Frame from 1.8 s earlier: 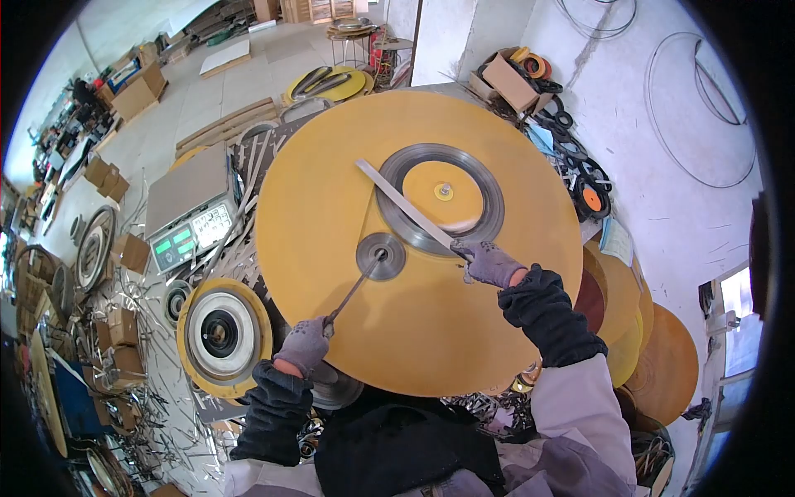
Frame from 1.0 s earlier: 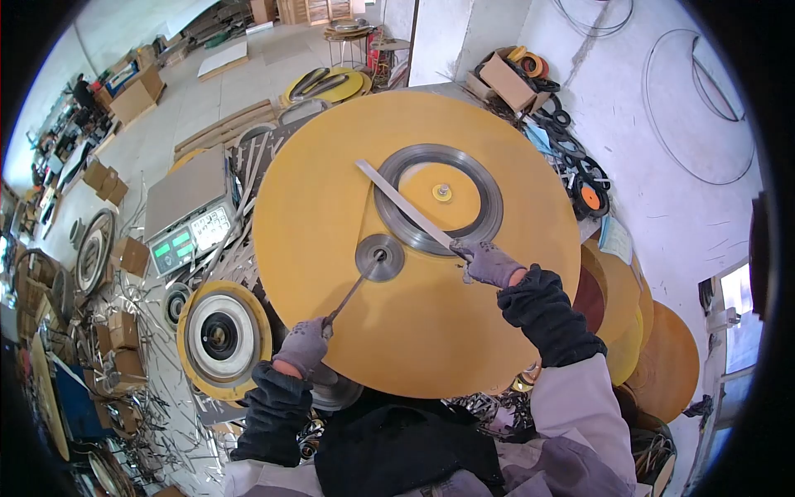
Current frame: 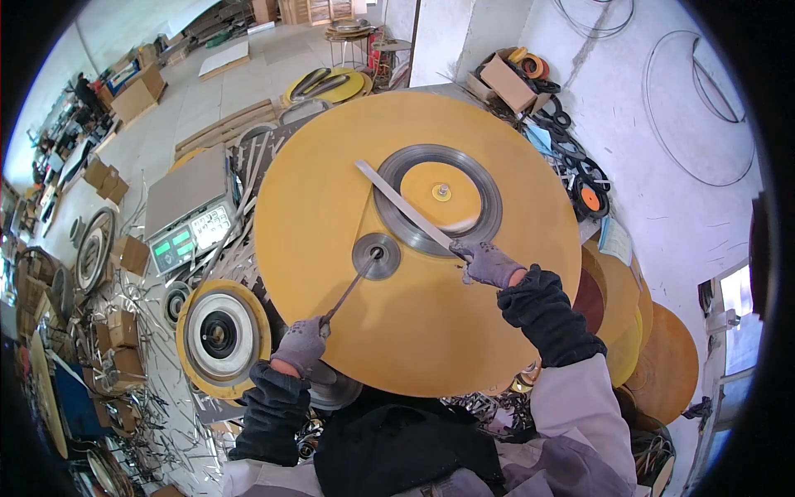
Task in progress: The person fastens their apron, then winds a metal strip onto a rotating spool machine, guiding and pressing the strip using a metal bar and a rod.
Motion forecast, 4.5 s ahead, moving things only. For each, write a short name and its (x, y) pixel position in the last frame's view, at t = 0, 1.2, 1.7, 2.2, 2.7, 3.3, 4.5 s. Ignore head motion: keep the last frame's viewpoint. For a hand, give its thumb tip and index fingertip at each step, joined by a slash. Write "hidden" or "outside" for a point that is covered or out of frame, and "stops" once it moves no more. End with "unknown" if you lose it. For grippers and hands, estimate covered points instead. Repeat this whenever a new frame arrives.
long flat metal bar: (412, 211) (412, 212) (410, 211) (410, 212) (410, 213) (413, 215) (442, 241)
thin metal rod: (344, 297) (343, 297) (338, 296) (327, 295) (322, 291) (320, 286) (337, 281)
small metal strip coil: (375, 256) (374, 257) (367, 256) (351, 257) (345, 253) (342, 249) (354, 239)
left hand: (326, 327)/(323, 324) (324, 327)/(322, 324) (319, 328)/(316, 325) (308, 330)/(304, 325) (304, 329)/(300, 325) (303, 324)/(300, 323) (326, 319)/(323, 316)
right hand: (469, 272)/(454, 246) (468, 270)/(454, 244) (466, 272)/(451, 244) (466, 272)/(454, 243) (466, 271)/(451, 246) (465, 276)/(456, 250) (480, 317)/(477, 297)

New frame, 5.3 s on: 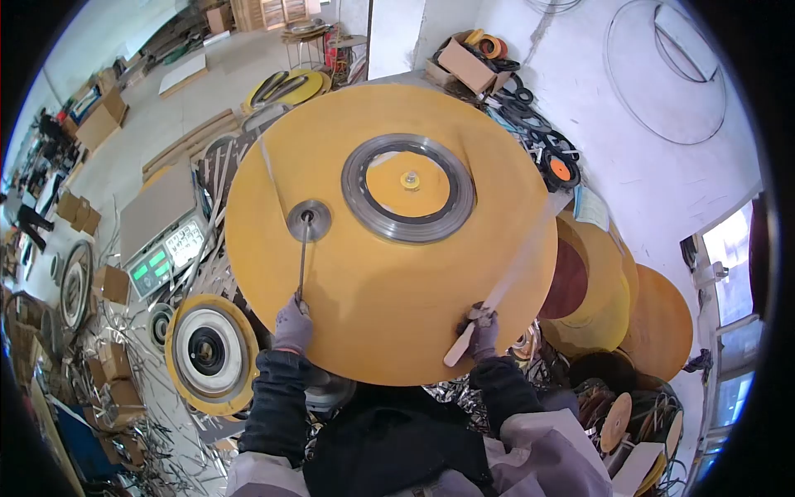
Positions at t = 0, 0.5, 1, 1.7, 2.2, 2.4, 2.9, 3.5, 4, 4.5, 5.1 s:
long flat metal bar: (512, 276) (481, 251) (502, 141) (386, 185) (445, 181) (453, 197) (504, 207) (505, 202) (482, 166) (478, 250) (455, 223)
left hand: (304, 304)/(301, 298) (308, 306)/(305, 296) (306, 302)/(302, 294) (325, 299)/(318, 297) (334, 297)/(307, 283) (371, 269)/(343, 262) (358, 264)/(350, 265) (367, 294)/(359, 293) (363, 301)/(354, 302) stops
right hand: (483, 309)/(482, 305) (450, 306)/(452, 296) (461, 224)/(457, 213) (403, 272)/(406, 271) (434, 256)/(432, 249) (434, 256)/(431, 248) (480, 206)/(482, 199) (476, 200)/(478, 194) (463, 235)/(459, 225) (508, 319)/(506, 316) (489, 290)/(484, 293)

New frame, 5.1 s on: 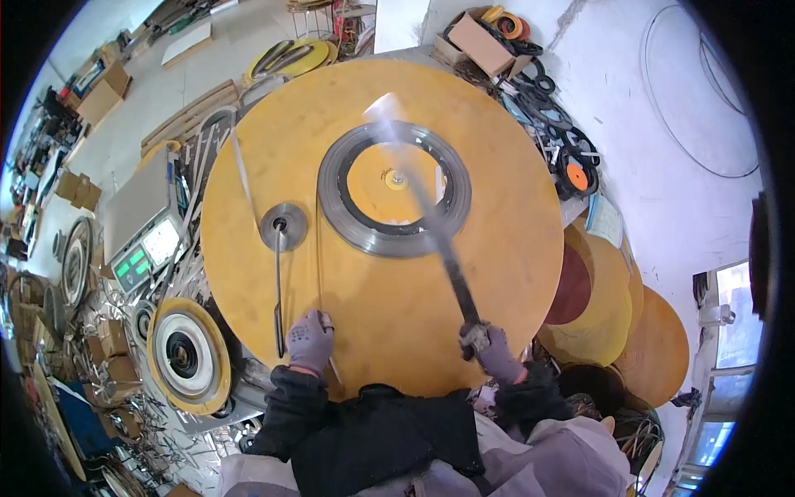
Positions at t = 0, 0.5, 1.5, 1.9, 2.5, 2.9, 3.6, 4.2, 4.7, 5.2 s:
long flat metal bar: (441, 242) (491, 220) (520, 170) (387, 90) (269, 63) (294, 59) (279, 57) (513, 59) (559, 289) (421, 124)
thin metal rod: (278, 291) (278, 291) (278, 291) (284, 284) (295, 299) (292, 307) (299, 312) (288, 312) (281, 303) (270, 284)
small metal strip coil: (283, 226) (283, 226) (283, 226) (283, 226) (283, 226) (283, 226) (283, 226) (282, 245) (279, 246) (273, 234)
thin metal strip: (242, 174) (242, 174) (242, 174) (242, 174) (262, 168) (271, 166) (271, 164) (422, 121) (438, 262) (299, 179)
left hand: (326, 317)/(319, 319) (339, 324)/(330, 324) (321, 402)/(310, 393) (289, 332)/(272, 321) (317, 340)/(293, 330) (316, 351)/(296, 344) (317, 355)/(297, 344) (303, 353)/(286, 344) (289, 351)/(276, 338) (267, 332)/(257, 321)
right hand: (469, 326)/(464, 326) (454, 230)/(457, 217) (467, 192)/(466, 180) (299, 139)/(293, 130) (246, 136)/(256, 135) (260, 122)/(269, 122) (255, 124)/(267, 122) (459, 97)/(464, 100) (414, 309)/(417, 297) (338, 242)/(338, 236)

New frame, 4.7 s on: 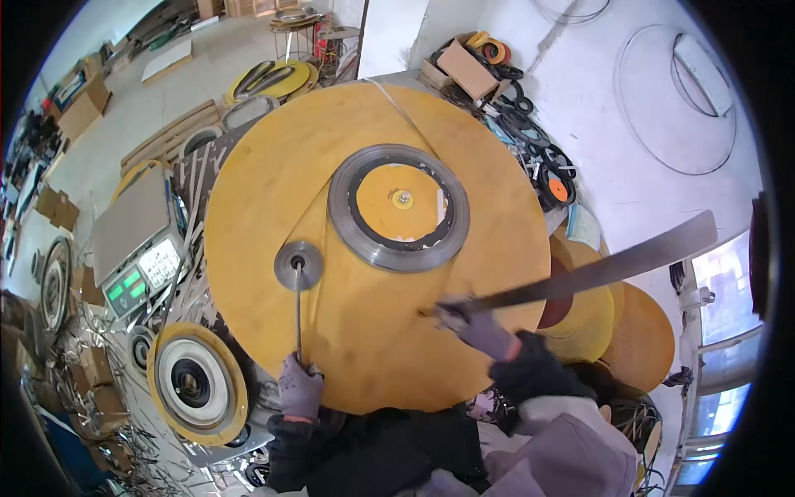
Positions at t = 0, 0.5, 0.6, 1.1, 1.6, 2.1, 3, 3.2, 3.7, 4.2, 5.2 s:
long flat metal bar: (565, 283) (449, 149) (498, 199) (368, 114) (308, 116) (416, 95) (508, 222) (489, 245) (490, 226) (431, 183) (92, 201)
thin metal rod: (298, 323) (282, 306) (275, 300) (287, 319) (313, 336) (320, 340) (300, 311) (295, 303) (292, 303) (293, 299) (305, 333)
small metal strip coil: (298, 265) (284, 256) (284, 252) (305, 271) (321, 291) (328, 294) (323, 257) (322, 251) (322, 250) (322, 245) (287, 301)
thin metal strip: (450, 273) (311, 200) (305, 199) (310, 214) (311, 240) (315, 213) stops
left hand: (313, 369)/(297, 358) (289, 352)/(276, 342) (281, 345)/(269, 336) (282, 355)/(277, 356) (307, 380)/(301, 375) (318, 385)/(311, 378) (298, 349)/(294, 345) (292, 342)/(288, 336) (290, 342)/(283, 339) (287, 335)/(281, 336) (302, 377)/(297, 368)
right hand: (442, 314)/(442, 304) (369, 257)/(367, 251) (378, 262)/(373, 253) (361, 251)/(359, 244) (320, 219)/(323, 217) (398, 187)/(396, 186) (510, 267)/(505, 263) (514, 285)/(508, 281) (522, 264)/(516, 261) (462, 232)/(457, 214) (153, 253)/(152, 238)

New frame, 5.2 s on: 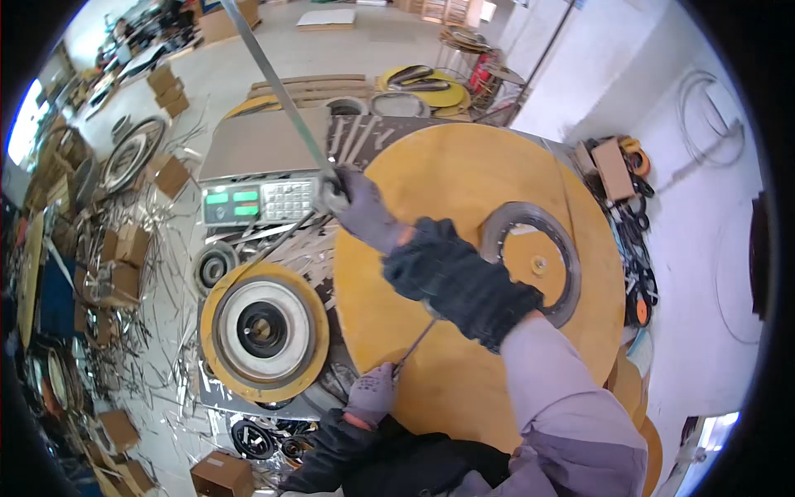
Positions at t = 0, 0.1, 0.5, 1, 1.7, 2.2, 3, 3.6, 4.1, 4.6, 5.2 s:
long flat metal bar: (283, 97) (243, 106) (269, 126) (271, 133) (557, 102) (672, 299) (646, 312) (586, 207) (601, 146) (596, 248) (536, 261)
thin metal rod: (419, 342) (411, 347) (415, 339) (417, 339) (418, 341) (400, 339) (411, 295) (437, 354) (438, 347) (428, 327) (439, 338)
small metal strip coil: (435, 308) (435, 308) (437, 305) (439, 302) (445, 297) (429, 297) (448, 262) (473, 319) (471, 308) (465, 291) (473, 304)
thin metal strip: (276, 242) (276, 242) (276, 242) (266, 247) (440, 194) (479, 210) (455, 240) (434, 236) (421, 233) (414, 230) (414, 230)
left hand: (394, 379)/(390, 369) (393, 379)/(389, 370) (391, 375)/(387, 369) (394, 377)/(388, 369) (399, 382)/(393, 371) (390, 377)/(381, 362) (389, 329)/(379, 327) (412, 387)/(405, 383) (414, 384)/(407, 377) (407, 362)/(397, 357) (414, 375)/(406, 369)
right hand: (330, 192)/(331, 176) (276, 182)/(277, 169) (264, 191)/(261, 184) (292, 190)/(290, 185) (512, 149)/(514, 143) (630, 287)/(630, 285) (560, 344)/(558, 336) (523, 291)/(520, 280) (540, 205)/(543, 196) (578, 316)/(582, 301) (544, 307)/(544, 294)

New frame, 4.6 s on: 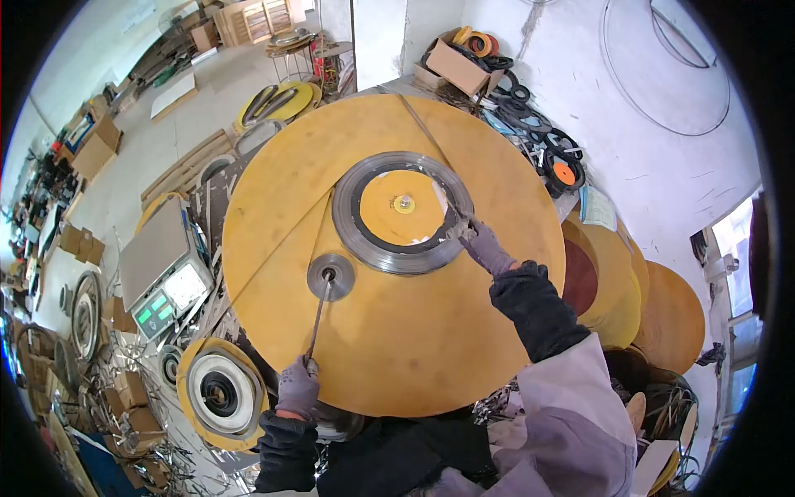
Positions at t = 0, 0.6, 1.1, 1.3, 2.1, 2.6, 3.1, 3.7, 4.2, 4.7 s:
long flat metal bar: (435, 155) (380, 208) (378, 218) (378, 222) (378, 223) (379, 222) (378, 221) (374, 221) stops
thin metal rod: (317, 323) (331, 327) (336, 331) (334, 332) (328, 326) (328, 325) (330, 324) (314, 317) (319, 317) (323, 320)
small metal strip coil: (330, 276) (344, 282) (351, 285) (350, 285) (343, 281) (342, 281) (346, 279) (329, 273) (334, 273) (340, 278)
left hand: (313, 362)/(308, 361) (326, 369)/(321, 367) (328, 374)/(324, 370) (328, 374)/(324, 370) (322, 369)/(318, 365) (321, 367)/(317, 365) (320, 366)/(316, 362) (308, 358)/(305, 358) stops
right hand: (459, 229)/(457, 211) (415, 243)/(411, 230) (421, 258)/(414, 243) (422, 262)/(415, 247) (426, 260)/(417, 246) (428, 259)/(418, 247) (429, 258)/(421, 246) (425, 258)/(417, 246) (420, 258)/(414, 244) (420, 257)/(413, 241)

